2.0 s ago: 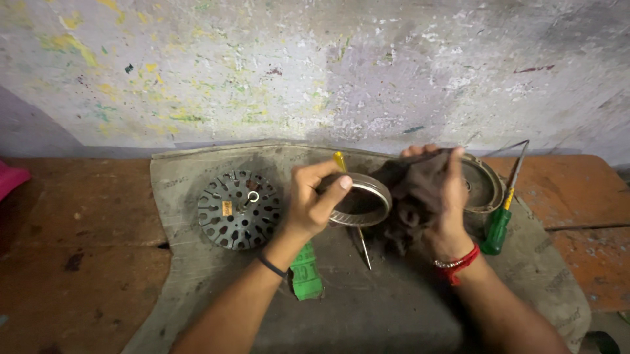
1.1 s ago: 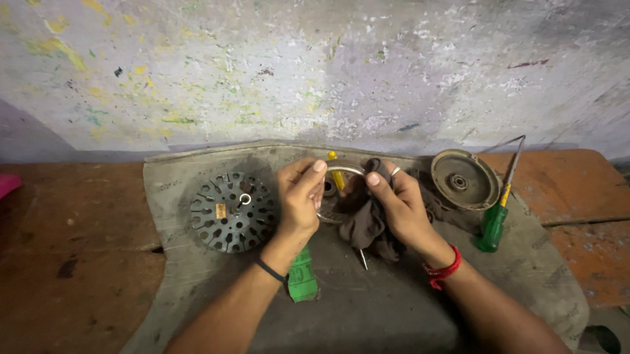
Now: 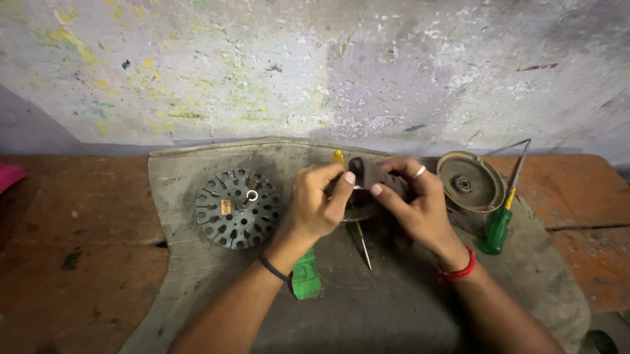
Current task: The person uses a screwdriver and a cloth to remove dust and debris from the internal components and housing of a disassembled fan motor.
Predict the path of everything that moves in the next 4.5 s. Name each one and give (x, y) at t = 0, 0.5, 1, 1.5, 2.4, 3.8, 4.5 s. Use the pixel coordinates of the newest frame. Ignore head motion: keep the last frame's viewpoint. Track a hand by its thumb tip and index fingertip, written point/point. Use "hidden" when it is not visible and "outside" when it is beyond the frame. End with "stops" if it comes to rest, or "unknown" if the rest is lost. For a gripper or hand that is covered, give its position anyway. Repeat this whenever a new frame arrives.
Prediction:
metal rotor ring: (352, 199) (352, 199) (338, 180) (324, 169) (343, 187) (377, 176) (350, 190)
dark brown cloth: (388, 192) (383, 197) (383, 203) (370, 209) (380, 211) (390, 205) (385, 211)
left hand: (350, 175)/(346, 191) (351, 173)/(342, 190) (300, 155)/(309, 177) (277, 146)/(295, 168) (322, 157)/(314, 182) (338, 153)/(354, 166) (332, 155)/(341, 163)
right hand: (375, 188)/(381, 170) (373, 185)/(375, 172) (377, 178)/(377, 170) (358, 199)/(365, 186) (378, 184)/(380, 172) (424, 157)/(412, 164) (386, 178)/(379, 156)

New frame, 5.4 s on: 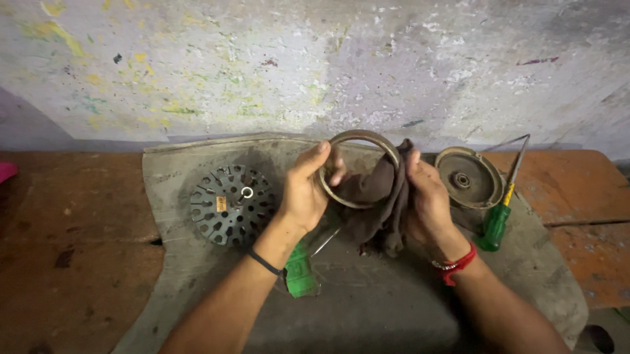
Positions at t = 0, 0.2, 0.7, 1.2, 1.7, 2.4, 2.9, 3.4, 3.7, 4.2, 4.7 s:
metal rotor ring: (360, 169) (362, 177) (351, 192) (354, 193) (356, 190) (361, 191) (349, 184) (348, 186) (349, 190) (352, 197) (349, 181)
dark brown cloth: (384, 200) (400, 192) (381, 203) (383, 205) (405, 195) (379, 203) (370, 204) (391, 195) (396, 190) (375, 201) (372, 198)
left hand: (322, 144)/(331, 159) (333, 155)/(328, 178) (336, 160)/(325, 181) (338, 158)/(331, 182) (337, 159)/(329, 184) (334, 155)/(338, 172) (320, 156)/(326, 173) (324, 158)/(327, 172) (331, 163)/(331, 176) (328, 157)/(337, 176) (319, 150)/(335, 149)
right hand: (418, 158)/(388, 169) (446, 135)/(422, 153) (370, 180)/(373, 158) (372, 188)/(385, 149) (443, 136)/(407, 148) (392, 148)/(373, 167) (380, 159)/(359, 167) (441, 140)/(410, 145) (449, 164)/(411, 126) (366, 182)/(368, 171) (391, 168)/(373, 166)

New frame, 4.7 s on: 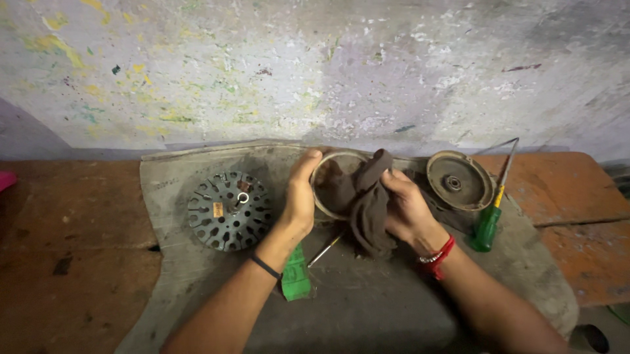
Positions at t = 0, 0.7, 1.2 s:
metal rotor ring: (345, 185) (408, 176) (414, 148)
dark brown cloth: (367, 202) (417, 200) (412, 183)
left hand: (316, 156)/(331, 155) (332, 163)/(361, 168) (381, 201)/(367, 183)
right hand: (385, 172)/(368, 171) (469, 155)/(437, 179) (468, 146)/(448, 140)

